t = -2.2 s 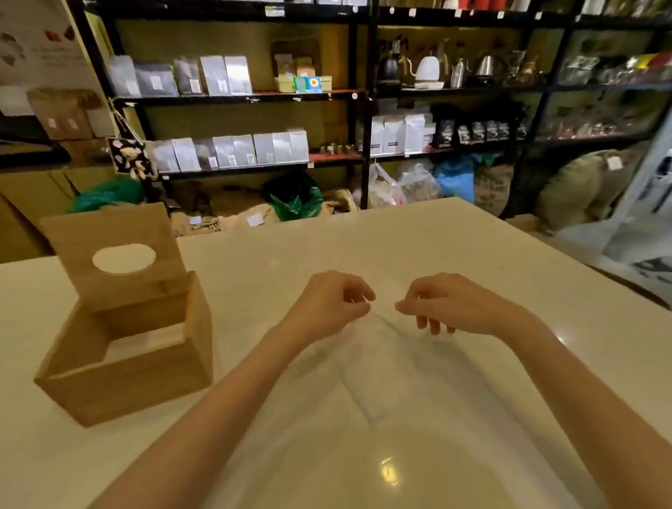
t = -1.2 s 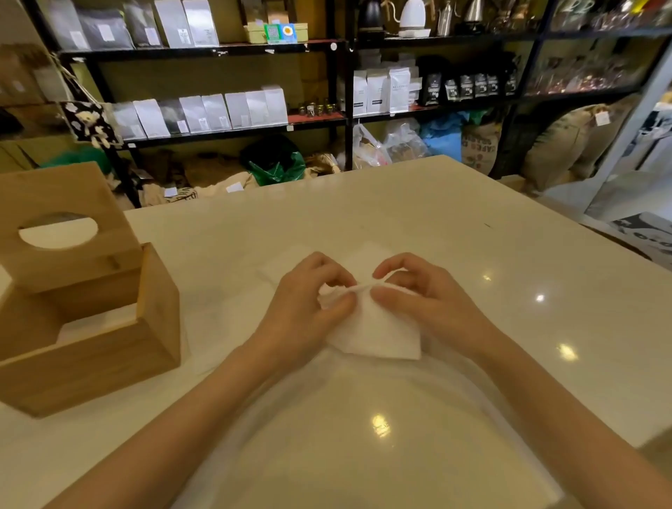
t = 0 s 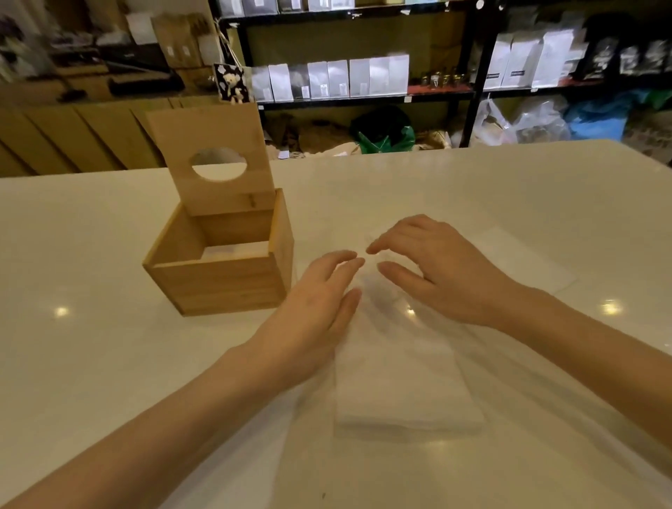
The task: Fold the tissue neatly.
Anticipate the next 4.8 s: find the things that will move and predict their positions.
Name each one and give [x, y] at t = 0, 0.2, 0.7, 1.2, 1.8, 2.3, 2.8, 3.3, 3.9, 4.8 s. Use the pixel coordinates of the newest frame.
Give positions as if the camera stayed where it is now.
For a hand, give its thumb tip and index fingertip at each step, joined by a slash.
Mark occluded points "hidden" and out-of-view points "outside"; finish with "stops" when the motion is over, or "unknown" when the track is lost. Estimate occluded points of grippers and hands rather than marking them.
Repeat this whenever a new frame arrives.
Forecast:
white folded tissue: [362, 285] [362, 285] [366, 280] [407, 303] [404, 378] [396, 385] [396, 385] [396, 385] [396, 385] hidden
white folded tissue: [410, 240] [410, 240] [410, 240] [410, 240] [410, 240] [410, 240] [410, 240] [422, 242] [426, 286] [402, 383]
left hand: [362, 281]/[370, 249] [340, 283]/[341, 248] [358, 288]/[353, 254] [377, 314]/[382, 245] [364, 388]/[373, 335] [391, 311]/[398, 301] [404, 234]/[388, 204] [403, 237]/[397, 228] [397, 301]/[408, 244] [396, 360]/[387, 343]
right hand: [376, 261]/[363, 249] [353, 275]/[345, 241] [361, 271]/[357, 266] [426, 303]/[415, 277] [431, 362]/[423, 333] [443, 309]/[426, 302] [426, 246]/[443, 233] [440, 236]/[432, 233] [461, 258]/[473, 230] [434, 359]/[431, 354]

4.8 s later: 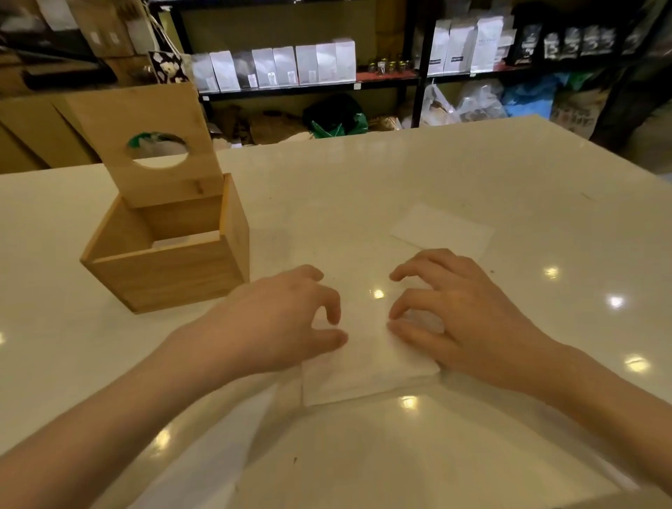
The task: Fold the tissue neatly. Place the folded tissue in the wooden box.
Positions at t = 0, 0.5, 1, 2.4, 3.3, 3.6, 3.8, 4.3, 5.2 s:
white folded tissue: [368, 352] [354, 357] [354, 357] hidden hidden hidden hidden hidden hidden
white folded tissue: [443, 231] [443, 231] [460, 220] [358, 349] [360, 359] [359, 362] [305, 334] [18, 209] [102, 201]
left hand: [357, 327]/[348, 313] [419, 210]/[420, 191] [418, 220]/[418, 206] [323, 349]/[336, 311] [336, 330]/[339, 308] [331, 328]/[330, 322] [292, 306]/[292, 283] [120, 214]/[127, 217] [152, 218]/[137, 216]
right hand: [392, 321]/[390, 320] [476, 220]/[480, 196] [468, 231]/[467, 226] [398, 329]/[391, 325] [391, 329]/[375, 309] [381, 325]/[383, 315] [351, 307]/[335, 279] [199, 204]/[204, 205] [214, 195]/[217, 198]

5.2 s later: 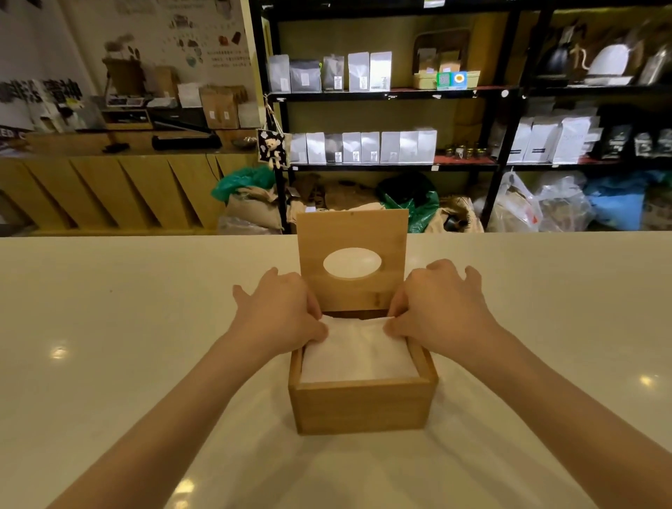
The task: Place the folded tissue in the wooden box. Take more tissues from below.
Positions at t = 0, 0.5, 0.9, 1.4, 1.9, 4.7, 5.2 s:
left hand: [323, 327]/[320, 329] [326, 325]/[313, 324] [374, 333]/[342, 350] [399, 424]/[346, 369] [392, 412]/[356, 360] unknown
right hand: [390, 311]/[388, 312] [393, 325]/[389, 328] [383, 332]/[389, 341] [368, 402]/[372, 383] [380, 429]/[400, 406] unknown

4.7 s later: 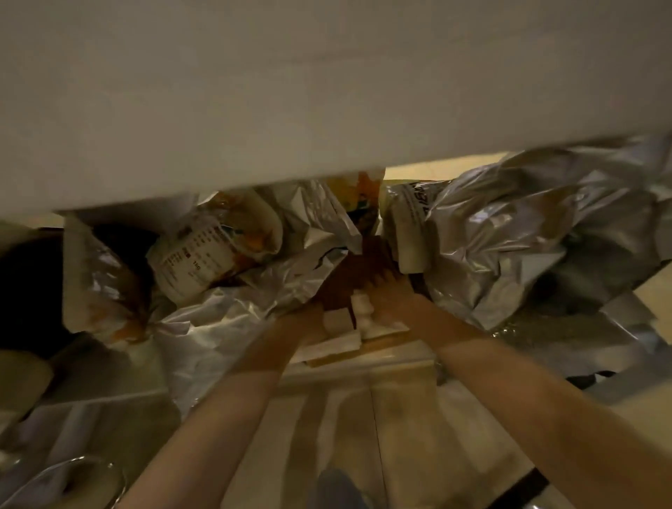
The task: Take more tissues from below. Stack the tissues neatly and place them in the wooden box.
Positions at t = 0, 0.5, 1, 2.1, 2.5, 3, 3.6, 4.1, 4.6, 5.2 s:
stack of white tissues: [332, 334] [331, 334] [332, 334] hidden hidden outside outside stops
stack of white tissues: [373, 318] [374, 315] [373, 317] outside outside [420, 29] [413, 43] [404, 60] outside outside

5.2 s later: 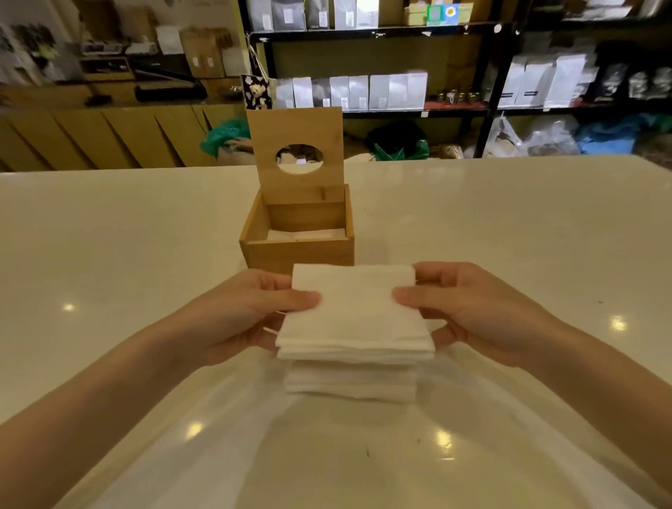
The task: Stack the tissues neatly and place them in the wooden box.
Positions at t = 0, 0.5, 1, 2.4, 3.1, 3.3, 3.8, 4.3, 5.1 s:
stack of white tissues: [352, 380] [352, 380] [349, 395] [297, 233] [304, 243] [305, 248] hidden hidden hidden
stack of white tissues: [355, 311] [351, 343] [349, 345] [291, 190] [300, 208] [302, 215] [310, 232] [319, 243] [321, 246]
left hand: [325, 304]/[338, 309] [325, 328]/[289, 327] [336, 334]/[345, 294] [263, 176]/[269, 194] [284, 208]/[269, 206] [285, 215]/[272, 217] [289, 226]/[277, 229] [297, 231]/[282, 235] [298, 261]/[300, 227]
right hand: [392, 293]/[375, 287] [381, 320]/[386, 293] [365, 346]/[353, 293] [324, 186]/[330, 192] [326, 201]/[335, 201] [321, 204]/[328, 208] [331, 214]/[341, 223] [347, 218]/[359, 228] [356, 257]/[344, 232]

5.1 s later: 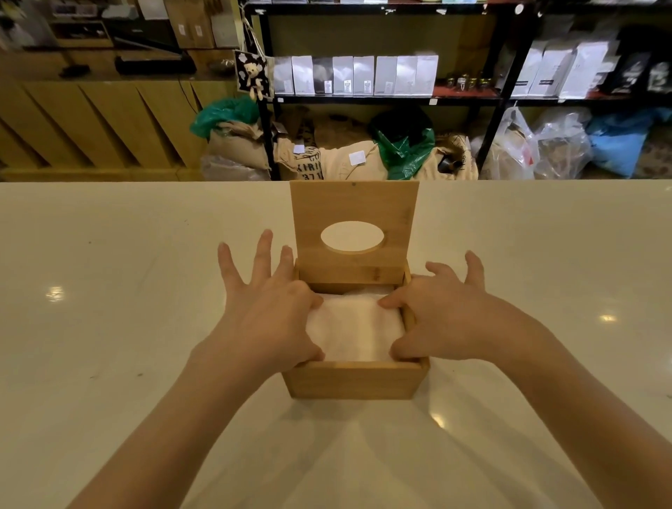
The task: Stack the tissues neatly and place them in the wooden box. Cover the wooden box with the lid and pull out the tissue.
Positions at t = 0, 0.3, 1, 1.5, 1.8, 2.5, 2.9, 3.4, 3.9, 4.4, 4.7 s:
wooden lid with oval hole: [353, 234] [353, 234] [353, 234] [353, 234] [353, 234] [353, 234] [352, 235] [353, 272] [351, 300] [350, 304] [353, 311]
wooden tissue box: [355, 360] [355, 360] [355, 360] [355, 360] [355, 360] [355, 360] [355, 360] [355, 360] [355, 360] [351, 366] [358, 374]
left hand: [326, 342]/[325, 290] [327, 343]/[326, 292] [323, 319]/[322, 298] [359, 330]/[345, 295] [338, 334]/[336, 307] [356, 288]/[316, 182] [361, 283]/[312, 158] [338, 355]/[306, 255] [326, 402]/[314, 329] [315, 398]/[315, 340] [307, 395]/[318, 354]
right hand: [396, 343]/[377, 299] [397, 334]/[380, 300] [381, 307]/[381, 300] [351, 323]/[366, 301] [360, 332]/[352, 297] [391, 237]/[403, 179] [358, 249]/[387, 149] [381, 339]/[394, 251] [385, 389]/[389, 322] [389, 378]/[389, 328] [403, 381]/[391, 337]

